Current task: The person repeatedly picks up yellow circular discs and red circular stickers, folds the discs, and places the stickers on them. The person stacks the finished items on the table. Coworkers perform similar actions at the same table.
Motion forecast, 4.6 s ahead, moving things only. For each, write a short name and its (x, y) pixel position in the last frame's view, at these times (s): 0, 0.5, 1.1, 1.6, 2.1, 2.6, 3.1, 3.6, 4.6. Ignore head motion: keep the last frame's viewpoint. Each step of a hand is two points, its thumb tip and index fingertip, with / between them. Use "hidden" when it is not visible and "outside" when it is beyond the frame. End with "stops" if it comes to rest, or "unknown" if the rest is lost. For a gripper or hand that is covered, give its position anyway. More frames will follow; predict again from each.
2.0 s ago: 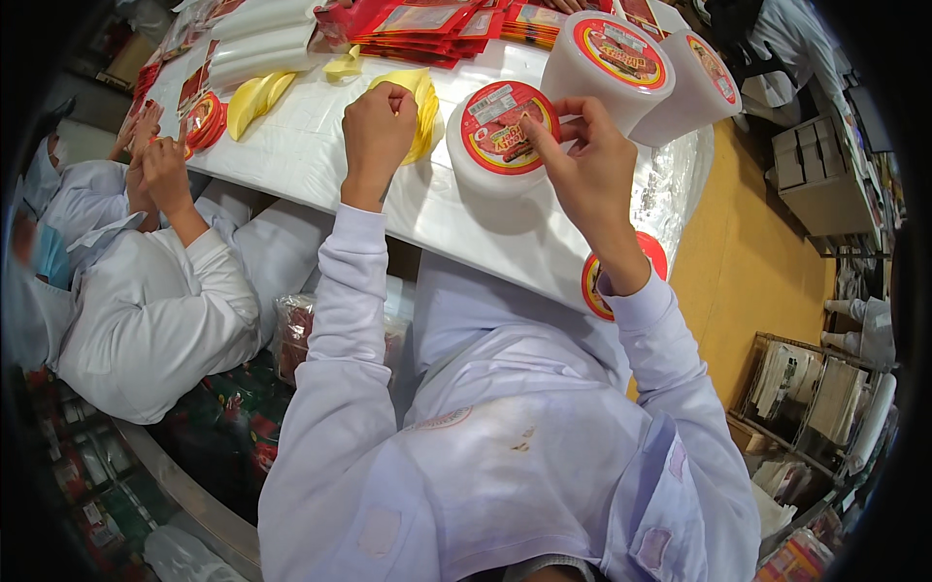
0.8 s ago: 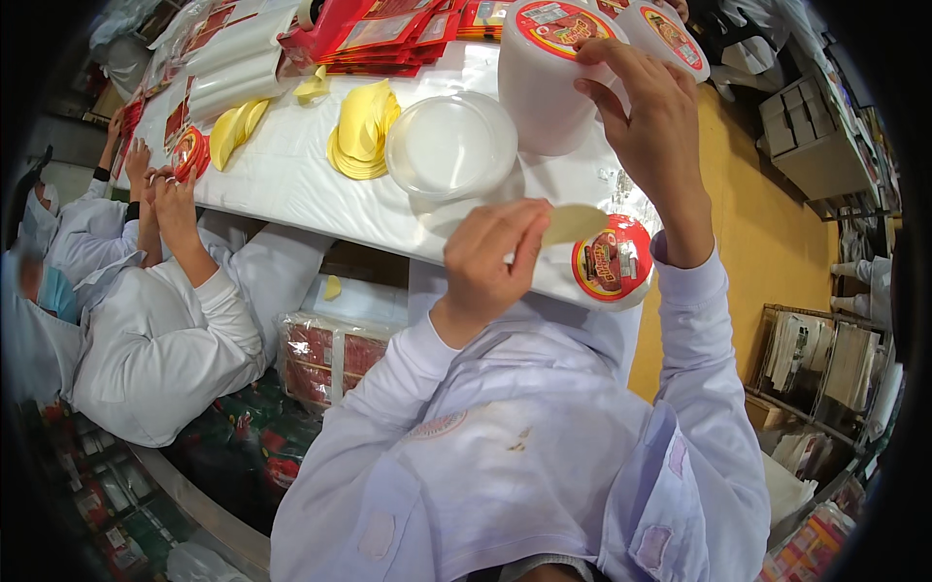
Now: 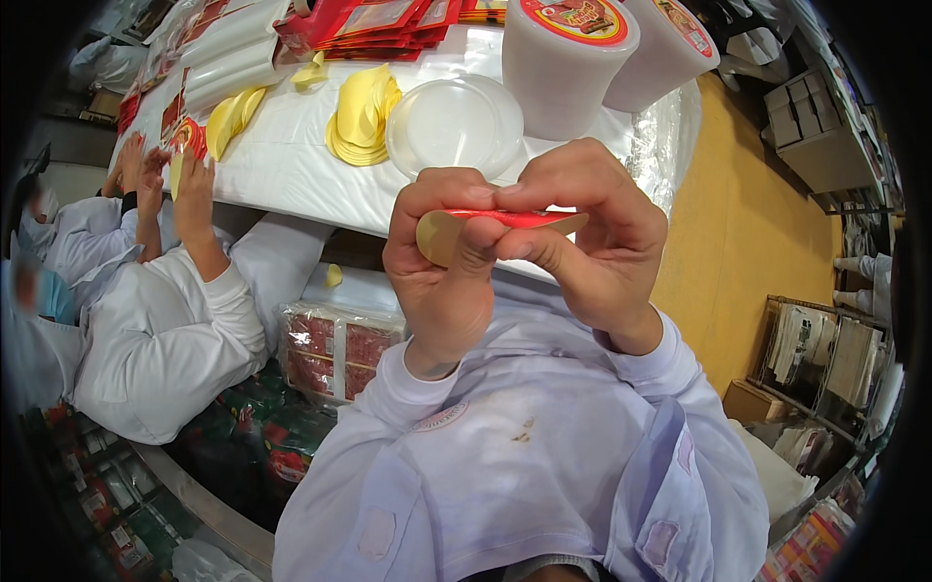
round red sticker: (502, 226) (493, 231) (481, 242) (490, 253) (514, 255) (438, 121) (442, 133) (568, 7) (572, 4)
yellow backing disc: (495, 236) (482, 240) (481, 243) (491, 255) (518, 257) (361, 104) (364, 106) (364, 106) hidden
translucent plastic lid: (454, 128) (454, 128) (454, 128) (454, 128) (454, 128) (454, 128) (448, 133) (568, 11) (573, 7)
round red sticker: hidden (282, 137) (282, 137) (282, 137) (282, 137) (282, 137) (284, 137) (281, 142) (465, 106)
yellow backing disc: hidden (282, 137) (282, 137) (282, 137) (282, 137) (282, 137) (283, 138) (279, 142) (355, 100)
left hand: (484, 242)/(467, 189) (508, 237)/(479, 211) (525, 257)/(504, 211) (519, 245)/(509, 207) (465, 211)/(450, 201) (337, 95)/(330, 94) (299, 141)/(284, 135) (287, 151)/(282, 155) (339, 78)/(333, 82)
right hand: (499, 245)/(506, 199) (513, 232)/(515, 209) (532, 241)/(524, 247) (511, 226)/(509, 242) (488, 209)/(475, 203) (463, 109)/(488, 108) (461, 169)/(475, 138) (585, 54)/(594, 36) (518, 85)/(527, 86)

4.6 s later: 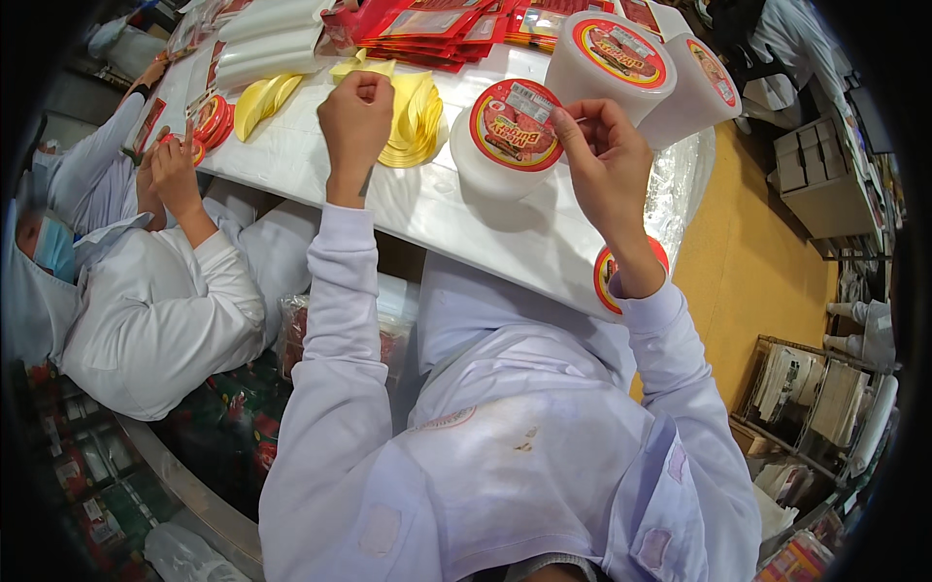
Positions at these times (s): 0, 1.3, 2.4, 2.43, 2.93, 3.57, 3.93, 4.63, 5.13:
round red sticker: (517, 125) hidden (621, 54) stops
translucent plastic lid: (505, 141) (696, 57) (620, 57) stops
round red sticker: (628, 274) (597, 269) (562, 227) (560, 227) (549, 248) (520, 239) (534, 244) (549, 87) (507, 142)
yellow backing disc: hidden (588, 270) (539, 244) (538, 245) (517, 254) (513, 240) (531, 245) (396, 91) (403, 96)
left hand: (382, 78)/(375, 81) (580, 267)/(579, 262) (523, 235)/(506, 195) (523, 237)/(506, 196) (532, 259)/(517, 217) (553, 233)/(536, 213) (558, 235)/(562, 209) (370, 114)/(366, 107) (393, 100)/(391, 77)
right hand: (560, 112)/(567, 114) (698, 86)/(703, 63) (536, 231)/(548, 203) (536, 233)/(548, 205) (535, 252)/(549, 229) (570, 241)/(569, 243) (572, 215)/(549, 231) (598, 112)/(608, 108) (536, 136)/(555, 133)

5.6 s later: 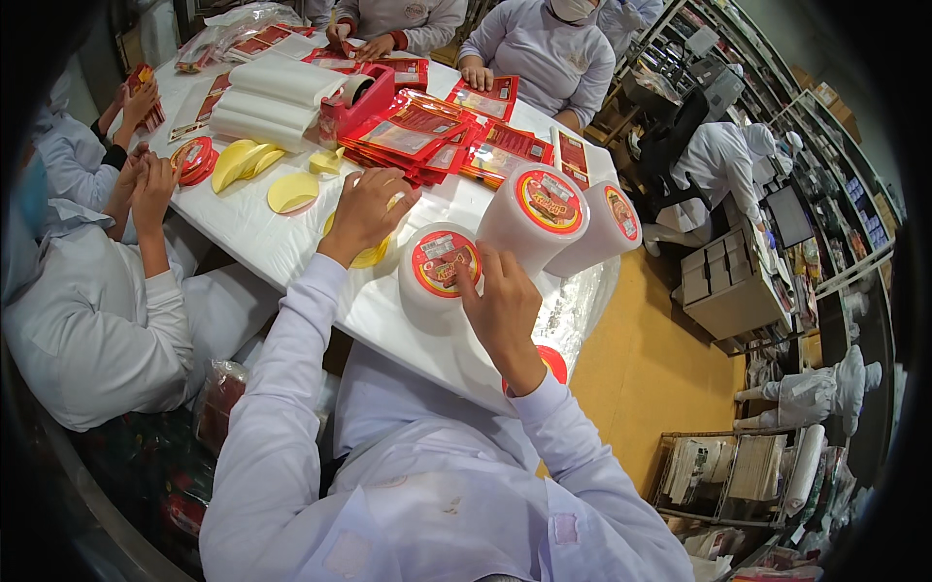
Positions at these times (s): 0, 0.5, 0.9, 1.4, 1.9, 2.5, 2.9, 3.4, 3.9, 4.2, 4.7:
round red sticker: (446, 263) (446, 263) (542, 198) stops
translucent plastic lid: (441, 265) (444, 265) (540, 198) stops
round red sticker: (540, 372) (540, 372) (540, 372) (537, 381) (536, 328) (571, 331) (579, 338) (574, 340) (545, 347) (529, 346) (462, 282)
yellow backing disc: hidden hidden hidden hidden (498, 333) (510, 350) (512, 356) (505, 356) (494, 361) (488, 364) (425, 268)
left hand: (412, 197)/(404, 187) (409, 228)/(400, 192) (419, 240)/(405, 201) (515, 420)/(532, 394) (499, 321)/(502, 305) (518, 353)/(517, 330) (521, 365)/(523, 344) (517, 363)/(519, 337) (518, 373)/(516, 342) (486, 350)/(508, 346) (395, 276)/(389, 267)
right hand: (461, 266)/(476, 254) (436, 305)/(445, 296) (532, 255)/(543, 249) (540, 262)/(560, 227) (518, 343)/(537, 326) (518, 357)/(538, 336) (523, 366)/(543, 344) (522, 362)/(536, 345) (525, 370)/(519, 370) (519, 345)/(502, 354) (491, 287)/(498, 276)

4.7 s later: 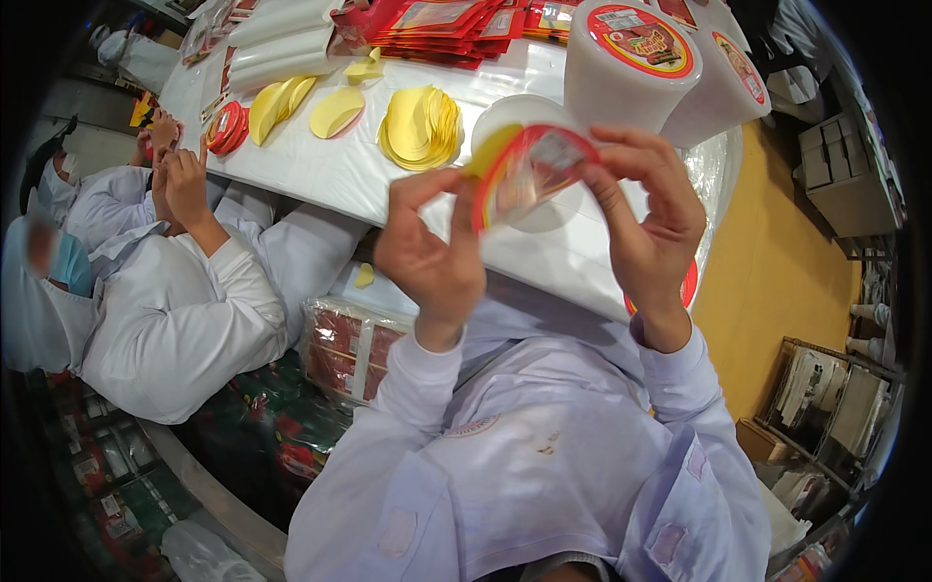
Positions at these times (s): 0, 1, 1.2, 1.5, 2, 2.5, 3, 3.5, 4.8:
round red sticker: (536, 175) (525, 140) (526, 140) (532, 140) (530, 142) (640, 31) (614, 31) stops
yellow backing disc: (492, 157) (420, 118) (420, 118) (420, 118) (420, 118) (420, 118) (420, 118) hidden hidden
translucent plastic lid: (524, 141) (524, 141) (524, 141) (524, 141) (529, 145) (639, 32) (614, 33) stops
round red sticker: (336, 112) (338, 109) (328, 121) (318, 119) (370, 139) (385, 148) (534, 233) (532, 143) (565, 96)
yellow backing disc: (336, 112) (338, 109) (328, 121) hidden hidden hidden (505, 210) (406, 105) (402, 117)
translucent plastic lid: hidden hidden hidden hidden hidden (517, 151) (517, 151) (517, 151) (565, 101)
left hand: (456, 175)/(445, 165) (339, 118)/(336, 114) (331, 123)/(327, 121) (298, 134)/(301, 124) (332, 156)/(343, 133) (344, 164)/(349, 141) (492, 190)/(516, 179) (423, 100)/(416, 100) (614, 322)/(593, 302)
right hand: (590, 172)/(598, 154) (518, 195)/(537, 164) (523, 190)/(533, 168) (549, 195)/(550, 168) (550, 203)/(550, 190) (672, 91)/(675, 66) (556, 224)/(542, 195) (549, 129)/(568, 115) (631, 129)/(639, 101)

